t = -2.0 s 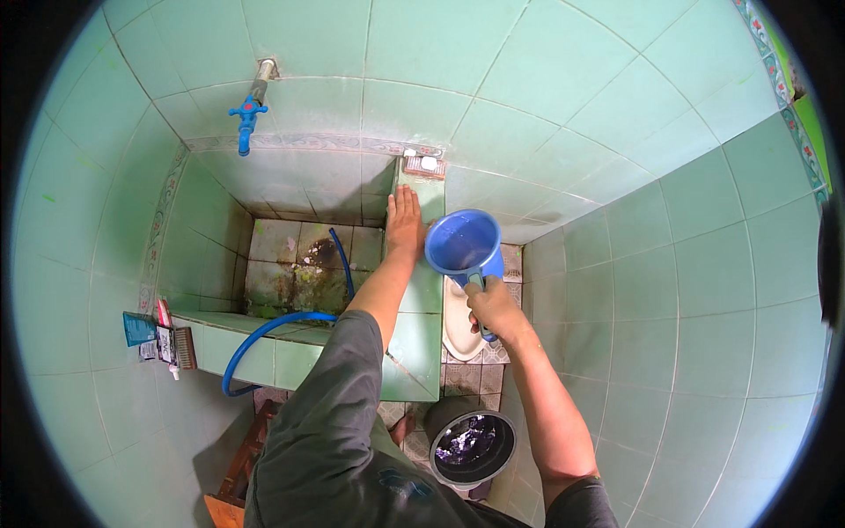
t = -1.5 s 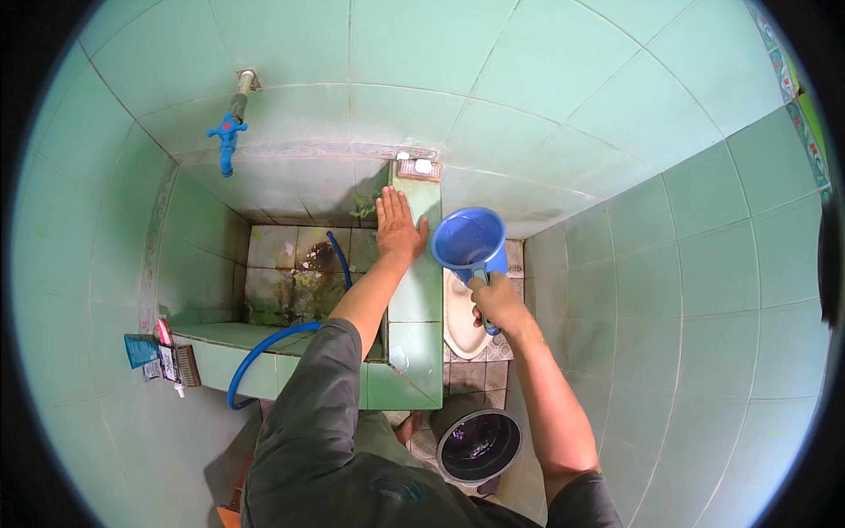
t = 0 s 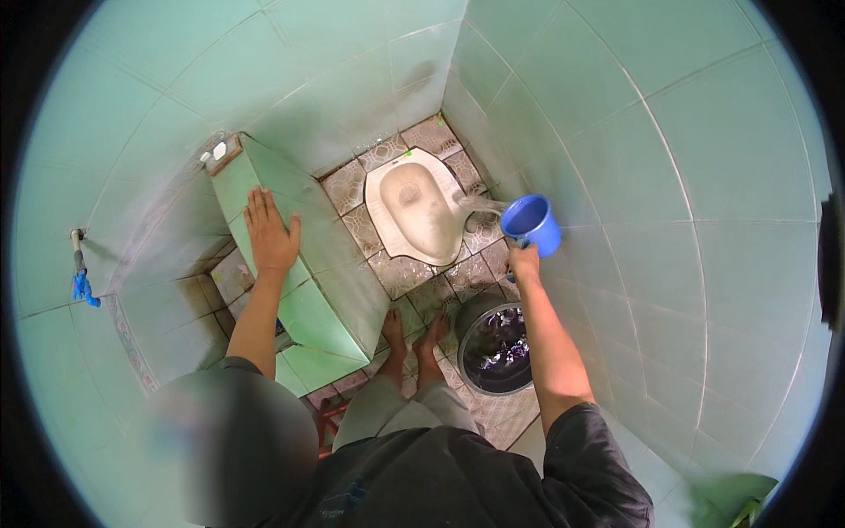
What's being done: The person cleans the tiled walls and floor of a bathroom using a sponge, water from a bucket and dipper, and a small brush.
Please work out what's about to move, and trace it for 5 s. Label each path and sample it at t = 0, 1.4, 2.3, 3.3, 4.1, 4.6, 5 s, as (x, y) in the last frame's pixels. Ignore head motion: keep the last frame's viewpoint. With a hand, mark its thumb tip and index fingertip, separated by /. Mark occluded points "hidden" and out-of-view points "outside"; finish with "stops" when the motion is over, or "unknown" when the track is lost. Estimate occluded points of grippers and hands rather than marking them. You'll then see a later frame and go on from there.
blue plastic water dipper: (529, 226) (518, 339) outside outside outside hidden hidden
left hand: (292, 214)/(265, 190) (287, 216)/(258, 192) (299, 228)/(270, 204) outside outside unknown
right hand: (516, 244)/(524, 246) (524, 361)/(523, 357) outside/(560, 6) outside (591, 11)/(566, 14) unknown

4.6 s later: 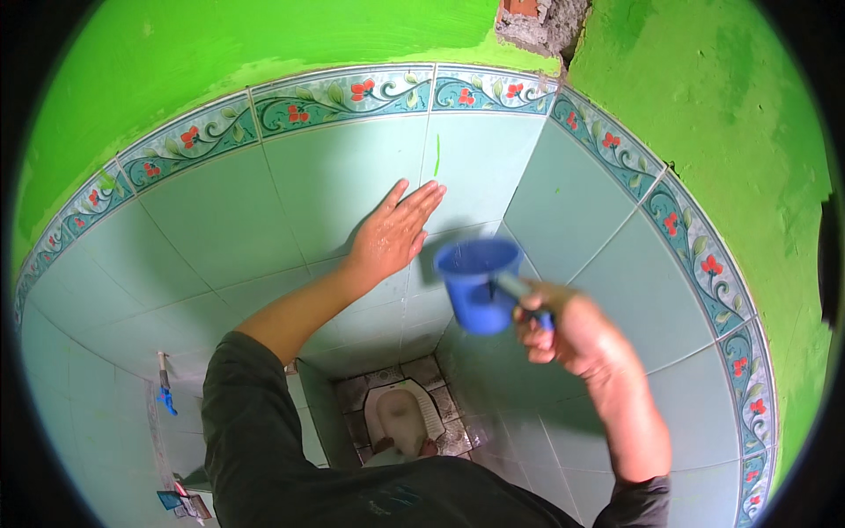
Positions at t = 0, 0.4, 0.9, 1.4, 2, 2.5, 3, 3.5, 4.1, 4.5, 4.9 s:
blue plastic water dipper: (482, 282) (481, 241) (477, 317) (496, 234) (493, 311) (474, 299) (434, 371) (421, 389) (414, 381) (380, 381) (385, 365)
left hand: (425, 235)/(440, 194) (427, 215)/(440, 167) (427, 201)/(448, 159) (427, 193)/(438, 144) (421, 224)/(446, 193) (398, 238)/(425, 206) (333, 332)/(329, 319) (275, 395)/(272, 400) (203, 240)/(164, 213) (166, 200)/(125, 180) (175, 207)/(136, 181)
right hand: (529, 299)/(532, 305) (561, 278)/(539, 254) (528, 317)/(513, 319) (614, 226)/(578, 227) (555, 279)/(555, 305) (570, 308)/(560, 327) (478, 369)/(478, 381) (451, 388)/(442, 387) (444, 385)/(435, 379) (435, 385)/(429, 370) (427, 321)/(432, 308)

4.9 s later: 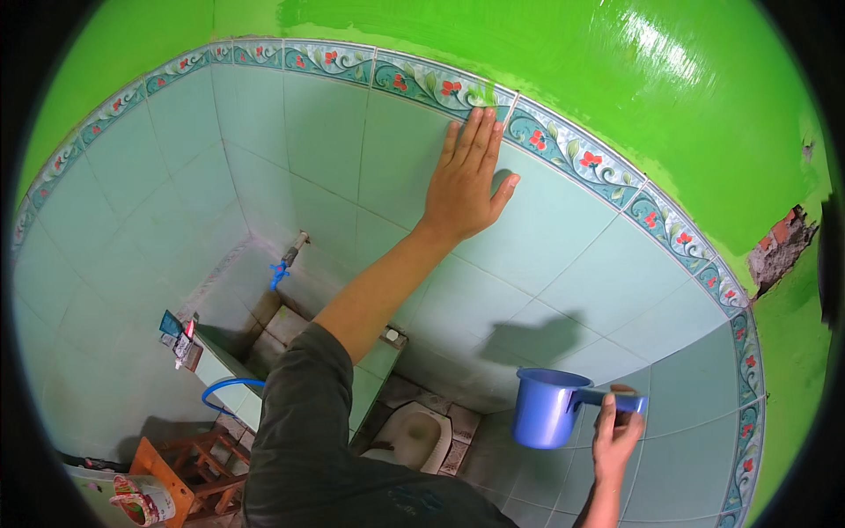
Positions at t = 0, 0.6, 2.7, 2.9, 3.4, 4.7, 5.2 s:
blue plastic water dipper: (551, 407) (535, 231) (435, 404) (430, 406) (427, 398) (493, 421) (492, 412)
brown wooden scrub brush: (193, 356) (193, 356) (195, 352) (201, 353) (291, 342) (464, 110) (449, 92)
left hand: (513, 177)/(501, 125) (448, 190)/(443, 146) (200, 371)/(186, 359) (206, 370)/(194, 363) (300, 364)/(288, 351) (471, 133)/(438, 92) (480, 111)/(447, 78)
right hand: (608, 397)/(611, 390) (637, 173)/(639, 191) (460, 414)/(464, 407) (455, 418)/(459, 411) (452, 419)/(457, 410) (504, 419)/(512, 414) (506, 409)/(511, 404)

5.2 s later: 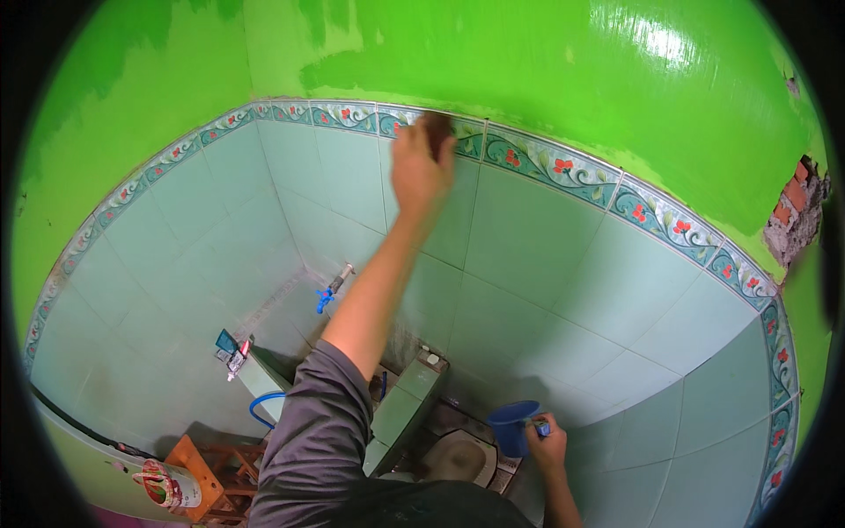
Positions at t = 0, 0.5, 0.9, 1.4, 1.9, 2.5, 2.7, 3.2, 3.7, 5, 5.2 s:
blue plastic water dipper: (515, 429) (506, 428) (510, 435) (501, 442) (529, 483) (540, 485) (546, 484) (548, 489) (552, 492) stops
brown wooden scrub brush: (434, 131) (485, 143) (400, 253) (393, 392) (558, 431) (599, 411) (594, 411) (586, 414) (603, 412) (604, 410) (610, 412)
left hand: (462, 142)/(431, 120) (491, 157)/(459, 128) (410, 256)/(392, 249) (397, 378)/(401, 387) (553, 425)/(552, 428) (600, 409)/(597, 409) (595, 407)/(593, 408) (584, 408)/(584, 411) (594, 405)/(603, 412) (599, 407)/(605, 410) (606, 409)/(613, 411)
right hand: (529, 426)/(535, 421) (524, 421)/(529, 418) (526, 426)/(530, 425) (514, 437)/(520, 436) (535, 491)/(542, 491) (544, 505)/(550, 505) (547, 503)/(556, 503) (552, 506)/(559, 505) (555, 506)/(561, 506) stops

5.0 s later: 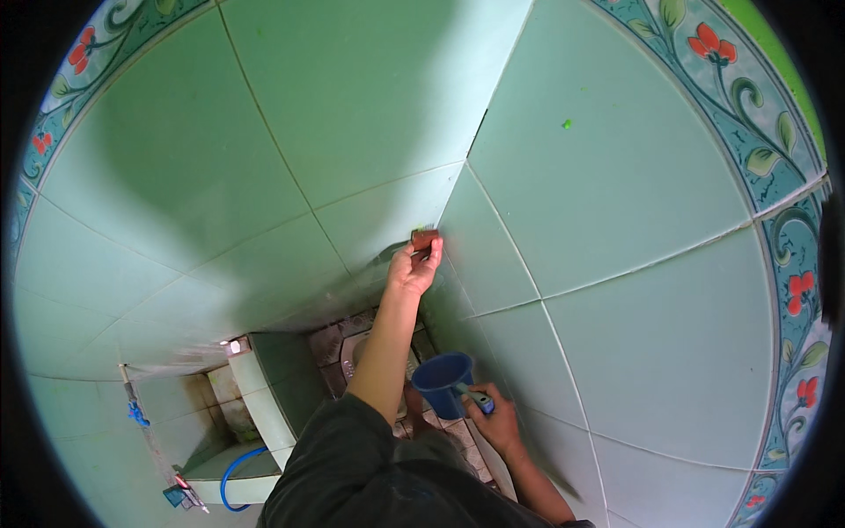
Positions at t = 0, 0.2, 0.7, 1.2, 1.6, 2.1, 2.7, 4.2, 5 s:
blue plastic water dipper: (445, 384) (445, 386) (439, 388) (424, 401) (405, 412) (430, 426) (420, 431) (425, 421) (430, 432)
brown wooden scrub brush: (424, 239) (433, 236) (415, 235) (319, 56) (394, 174) (542, 100) (626, 161) (683, 344) (498, 327)
left hand: (414, 241)/(426, 238) (424, 238)/(435, 233) (409, 233)/(423, 230) (295, 95)/(363, 63) (364, 168)/(399, 168) (573, 135)/(542, 86) (623, 198)/(613, 121) (670, 361)/(710, 329) (512, 340)/(504, 316)
right hand: (467, 398)/(476, 389) (467, 398)/(476, 389) (465, 397)/(474, 389) (447, 410)/(457, 400) (426, 428)/(440, 416) (451, 444)/(463, 434) (442, 444)/(453, 435) (430, 440)/(443, 429) (430, 454)/(440, 450)

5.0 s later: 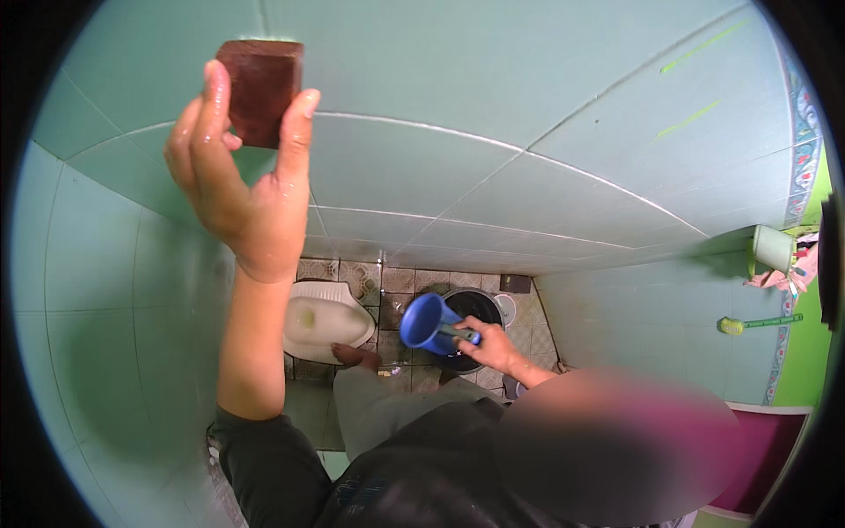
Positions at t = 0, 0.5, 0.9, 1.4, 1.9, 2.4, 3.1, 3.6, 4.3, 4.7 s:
blue plastic water dipper: (430, 326) (467, 334) (474, 319) (442, 342) (494, 348) (600, 273) (555, 301) (559, 293) (539, 296) (535, 298)
brown wooden scrub brush: (259, 92) (273, 189) (337, 213) (395, 378) (422, 362) (426, 360) (548, 195) (587, 46) (586, 6) (582, 7)
left hand: (310, 97)/(231, 59) (306, 149)/(249, 138) (364, 207)/(296, 193) (397, 368)/(377, 366) (419, 358)/(408, 355) (425, 357)/(412, 352) (555, 201)/(540, 183) (599, 64)/(560, 16) (595, 48)/outside (578, 54)/outside
right hand: (458, 342)/(460, 328) (476, 333)/(473, 328) (474, 338)/(473, 333) (463, 341)/(460, 335) (511, 340)/(504, 334) (662, 291)/(642, 264) (582, 307)/(572, 292) (585, 308)/(576, 292) (572, 313)/(562, 296) (568, 312)/(559, 295)

